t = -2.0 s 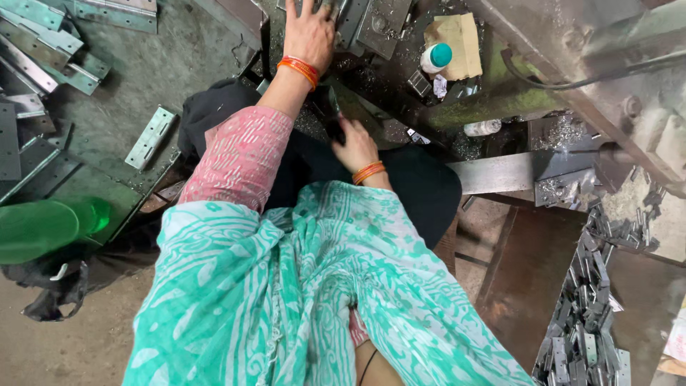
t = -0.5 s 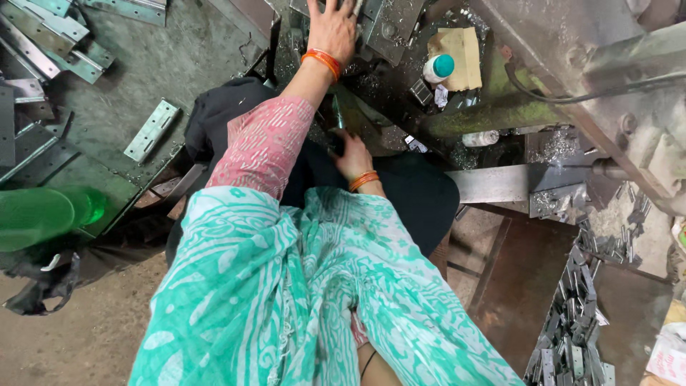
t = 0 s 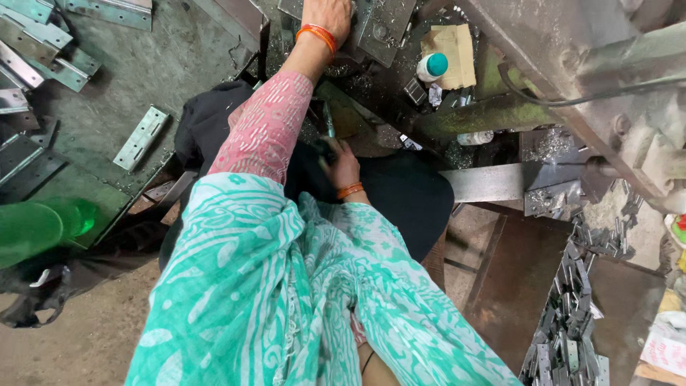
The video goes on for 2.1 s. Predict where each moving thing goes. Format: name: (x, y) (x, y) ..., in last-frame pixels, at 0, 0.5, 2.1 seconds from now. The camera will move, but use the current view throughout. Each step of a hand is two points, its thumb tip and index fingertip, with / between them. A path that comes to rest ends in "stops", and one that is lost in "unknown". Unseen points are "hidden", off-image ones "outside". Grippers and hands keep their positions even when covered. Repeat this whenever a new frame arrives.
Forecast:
bent metal lever with black grip: (327, 148) (335, 123) (354, 136)
right hand: (320, 156)/(323, 133) (331, 137)/(334, 114) (359, 67)/(362, 46)

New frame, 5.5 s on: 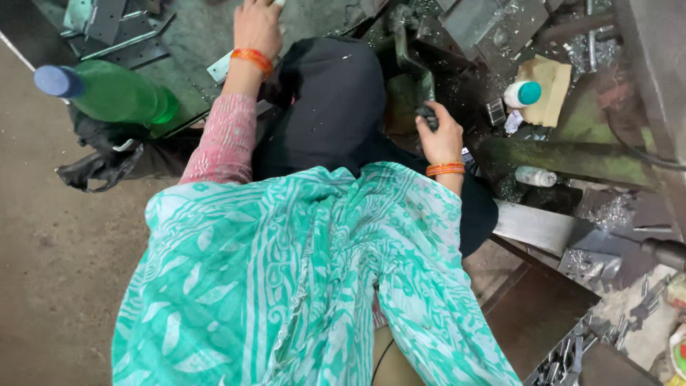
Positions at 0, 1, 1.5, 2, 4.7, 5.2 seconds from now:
bent metal lever with black grip: (428, 114) (422, 114) (411, 120) (401, 117) (401, 127) (389, 137)
steel hinge: (221, 69) outside (463, 30) (463, 24) hidden hidden
left hand: (284, 22)/(283, 5) (275, 7)/outside (418, 73)/(434, 45) (433, 39)/(456, 20) unknown
right hand: (419, 118)/(428, 102) (411, 117)/(420, 101) (402, 123)/(410, 106) (394, 133)/(406, 111) (394, 140)/(408, 120) (377, 144)/(387, 126)

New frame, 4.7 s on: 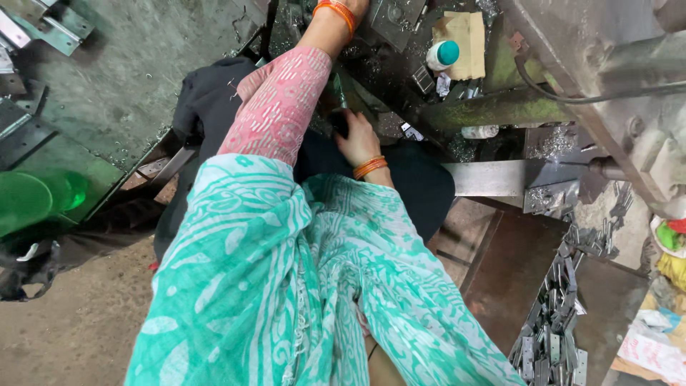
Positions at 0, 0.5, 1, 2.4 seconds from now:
bent metal lever with black grip: (339, 121) (329, 135) (340, 107) (357, 122)
right hand: (337, 135)/(344, 111) (322, 144)/(325, 123) (336, 116)/(344, 95) (383, 43)/(387, 24)

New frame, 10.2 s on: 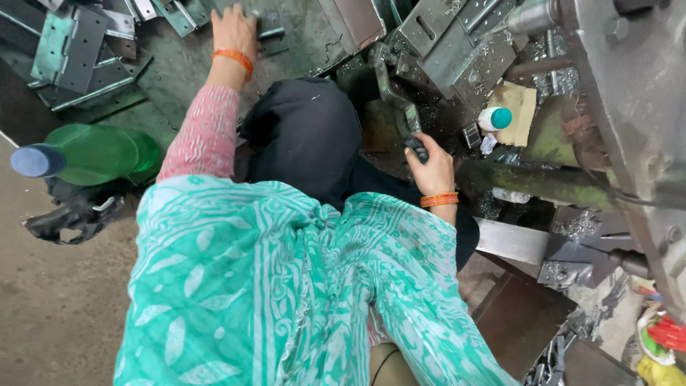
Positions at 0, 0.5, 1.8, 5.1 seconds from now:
bent metal lever with black grip: (415, 146) (405, 136) (391, 145) (398, 145)
steel hinge: (268, 41) (262, 54) (429, 53) (459, 42)
left hand: (257, 37)/(257, 15) (258, 59)/(247, 14) (396, 80)/(424, 46) (443, 49)/(443, 44)
right hand: (407, 149)/(415, 134) (394, 140)/(402, 124) (378, 153)/(393, 131) (392, 156)/(402, 137)

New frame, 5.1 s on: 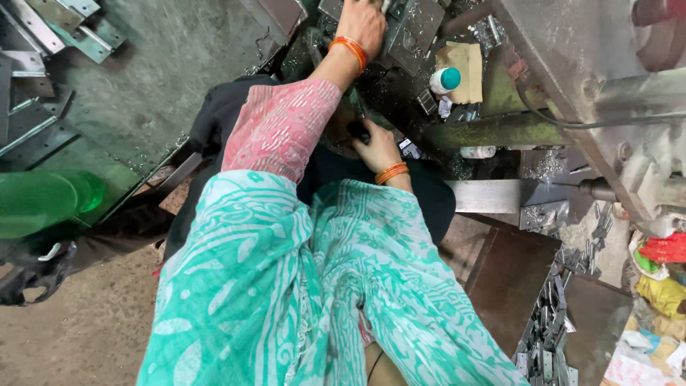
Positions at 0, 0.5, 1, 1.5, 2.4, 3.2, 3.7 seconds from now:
bent metal lever with black grip: (358, 129) (358, 124) (352, 124) (361, 142) (361, 142) (346, 131) (335, 146)
steel hinge: (393, 14) (373, 26) (370, 32) (372, 36) (372, 29) (369, 25) (368, 33)
left hand: (379, 24)/(378, 19) (356, 71)/(350, 63) (359, 50)/(357, 33) (347, 49)/(354, 34) (361, 72)/(359, 28) (349, 47)/(356, 27) (353, 47)/(354, 31)
right hand: (355, 141)/(361, 121) (353, 134)/(355, 113) (347, 133)/(355, 113) (363, 111)/(383, 85) (361, 89)/(367, 67) (338, 140)/(348, 113) (325, 155)/(332, 133)

